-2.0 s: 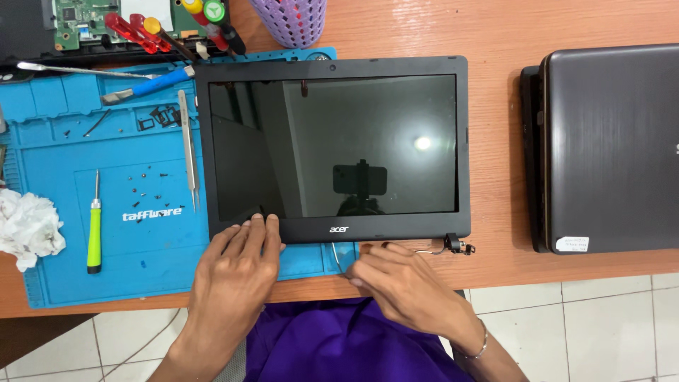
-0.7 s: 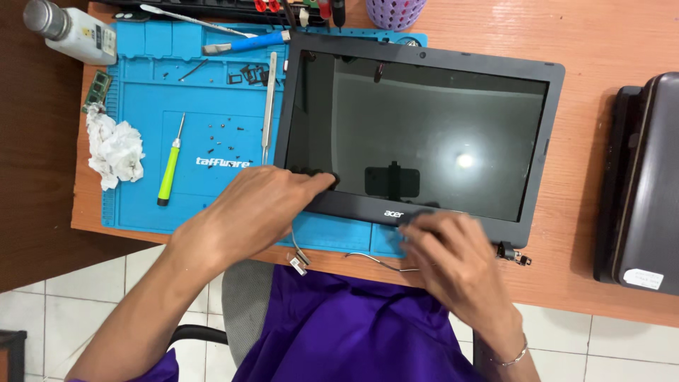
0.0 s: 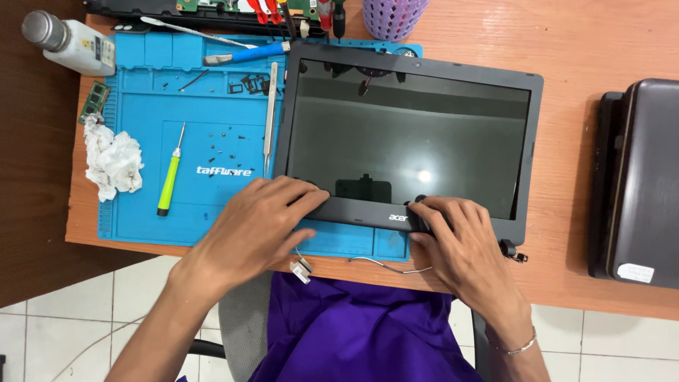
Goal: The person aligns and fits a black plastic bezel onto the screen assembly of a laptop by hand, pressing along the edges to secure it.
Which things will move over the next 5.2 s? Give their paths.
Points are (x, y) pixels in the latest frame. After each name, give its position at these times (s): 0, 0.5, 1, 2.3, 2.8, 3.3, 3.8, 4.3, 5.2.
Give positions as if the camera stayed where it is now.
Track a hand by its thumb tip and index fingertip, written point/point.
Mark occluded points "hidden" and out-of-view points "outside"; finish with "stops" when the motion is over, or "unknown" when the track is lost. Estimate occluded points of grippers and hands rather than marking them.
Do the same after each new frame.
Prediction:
black plastic Acer screen bezel: (407, 143) (420, 137) (421, 136) (437, 125) (442, 104) (476, 93) (553, 120) (614, 167) outside
laptop screen assembly with hinges and cables: (407, 145) (407, 145) (407, 145) (407, 145) (407, 145) (407, 145) (407, 145) (407, 145) (425, 137)
left hand: (309, 237)/(322, 193) (317, 223)/(327, 187) (323, 226)/(332, 189) (281, 162)/(272, 139) (268, 164)/(259, 147) (303, 154)/(291, 135) (405, 155)/(397, 135) (533, 182)/(522, 170) (359, 186)/(351, 134)
right hand: (415, 237)/(415, 204) (496, 213)/(525, 176) (563, 197)/(574, 156) (590, 193)/(609, 151) (589, 188)/(612, 149) (616, 188)/(669, 145) outside outside (445, 213)/(471, 146)

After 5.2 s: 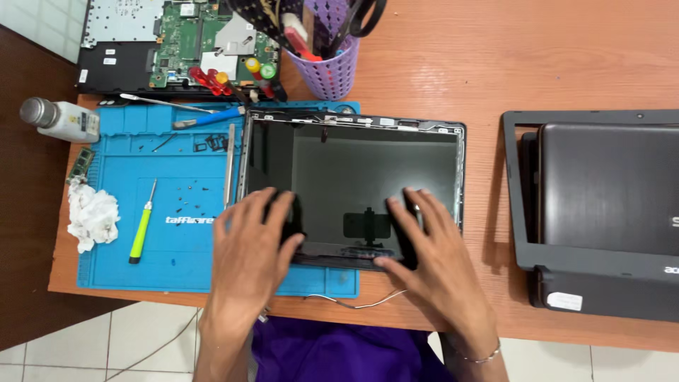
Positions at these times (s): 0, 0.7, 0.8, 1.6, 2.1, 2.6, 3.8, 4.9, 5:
left hand: (298, 236)/(287, 191) (242, 237)/(241, 205) (234, 236)/(239, 214) (250, 256)/(254, 238) (274, 259)/(271, 230) (222, 280)/(228, 260) (239, 284)/(249, 269) (226, 275)/(232, 263) (228, 275)/(233, 261)
right hand: (379, 257)/(394, 196) (397, 252)/(439, 199) (406, 247)/(451, 201) (384, 266)/(386, 222) (391, 270)/(380, 253) (366, 266)/(364, 247) (296, 274)/(288, 252) (304, 293)/(262, 250) (304, 292)/(262, 249)

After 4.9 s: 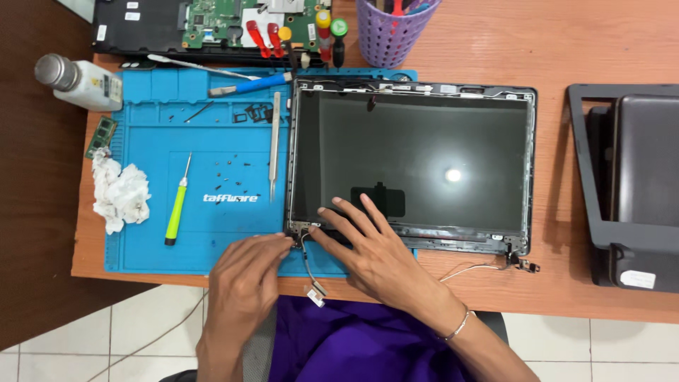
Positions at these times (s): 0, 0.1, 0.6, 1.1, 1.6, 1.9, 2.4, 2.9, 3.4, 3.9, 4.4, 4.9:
black plastic Acer screen bezel: (668, 167) (668, 167) (668, 167) (668, 167) (621, 182) (588, 179) (579, 154) (502, 164) (417, 170) (401, 151) (398, 153) (396, 156)
left hand: (277, 253)/(284, 240) (279, 253)/(285, 238) (324, 233)/(321, 214) (455, 180)/(449, 183) (534, 197)/(513, 163) (498, 191)/(481, 159) (480, 153)/(480, 125) (403, 163)/(388, 141) (301, 180)/(286, 161) (292, 166)/(285, 144) (294, 184)/(283, 149) (291, 191)/(281, 162)
right hand: (354, 272)/(313, 227) (354, 270)/(313, 225) (394, 242)/(380, 210) (513, 222)/(521, 219) outside outside outside outside (572, 209)/(585, 182) (522, 186)/(534, 158) (511, 192)/(525, 163) (513, 195)/(528, 166)

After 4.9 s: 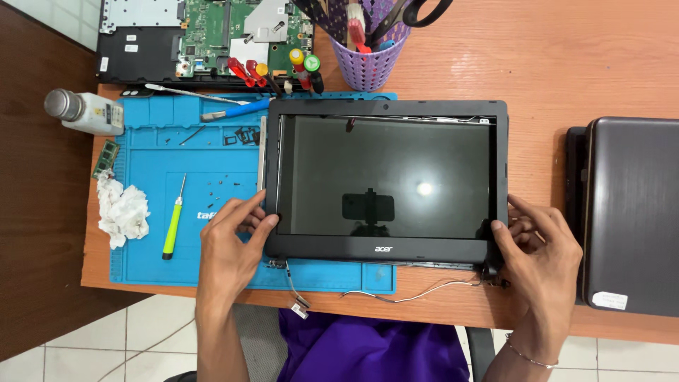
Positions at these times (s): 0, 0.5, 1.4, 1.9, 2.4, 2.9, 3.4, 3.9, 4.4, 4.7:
left hand: (274, 219)/(265, 191) (274, 218)/(265, 191) (275, 215)/(266, 191) (279, 234)/(265, 229) (281, 242)/(272, 254) (281, 244)/(267, 254) (284, 239)/(283, 243) (291, 250)/(286, 245) (290, 253)/(288, 250) (280, 256)/(282, 252)
right hand: (497, 223)/(511, 195) (496, 224)/(514, 196) (495, 232)/(512, 203) (491, 232)/(510, 204) (491, 233)/(510, 205) (491, 233)/(510, 206) (490, 233)/(509, 207) (491, 234)/(510, 208) (496, 236)/(513, 213) (418, 293)/(430, 254)

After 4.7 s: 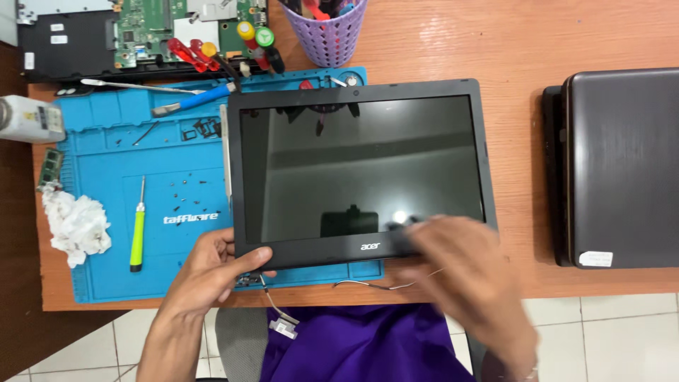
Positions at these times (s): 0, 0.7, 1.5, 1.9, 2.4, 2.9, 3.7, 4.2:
black plastic Acer screen bezel: (361, 170) (365, 177) (370, 184) (364, 187) (344, 194) (333, 198) (318, 203) (320, 203)
laptop screen assembly with hinges and cables: (361, 170) (363, 178) (368, 186) (361, 189) (342, 196) (332, 199) (315, 205) (318, 205)
left hand: (266, 250)/(268, 246) (179, 272)/(164, 254) (263, 255)/(259, 245) (268, 266)/(255, 257) (253, 262)/(240, 250) (237, 260)/(210, 261) (238, 289)/(214, 277) (235, 281)/(195, 255)
right hand: (410, 272)/(419, 231) (347, 250)/(326, 234) (356, 244)/(320, 234) (354, 250)/(319, 238) (298, 254)/(268, 243) (300, 249)/(264, 244) (288, 251)/(256, 243) (285, 252)/(254, 246)

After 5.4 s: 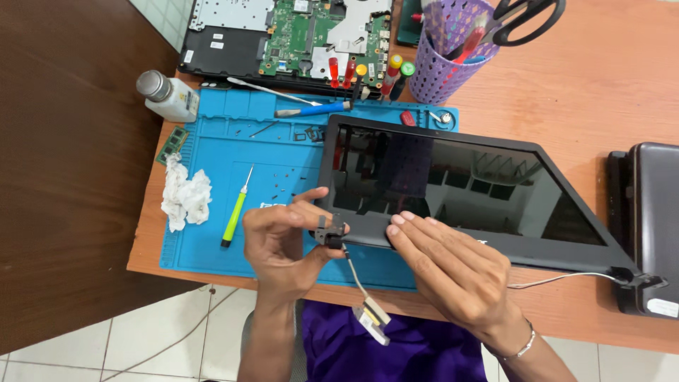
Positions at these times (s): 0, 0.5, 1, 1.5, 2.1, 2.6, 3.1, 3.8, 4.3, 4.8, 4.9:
black plastic Acer screen bezel: (456, 189) (457, 188) (456, 190) (450, 185) (448, 187) (452, 189) (448, 191) (445, 196) (455, 194) (474, 195) (457, 194)
laptop screen assembly with hinges and cables: (456, 189) (457, 188) (456, 190) (450, 185) (448, 187) (452, 189) (448, 191) (445, 196) (455, 194) (474, 195) (457, 194)
left hand: (348, 250)/(300, 215) (346, 231)/(352, 233) (355, 236)/(364, 235) (372, 253)/(385, 239) (388, 256)/(401, 242) (402, 255)/(416, 241) (423, 259)/(434, 235) (439, 262)/(447, 244) (514, 269)/(529, 254) (562, 281)/(579, 266) (576, 283)/(587, 268)
right hand: (416, 236)/(396, 221) (412, 237)/(390, 222) (406, 240)/(396, 225) (441, 241)/(427, 226) (454, 251)/(445, 236) (456, 255)/(446, 237) (467, 264)/(459, 240) (570, 273)/(576, 269) (571, 266)/(580, 262) unknown

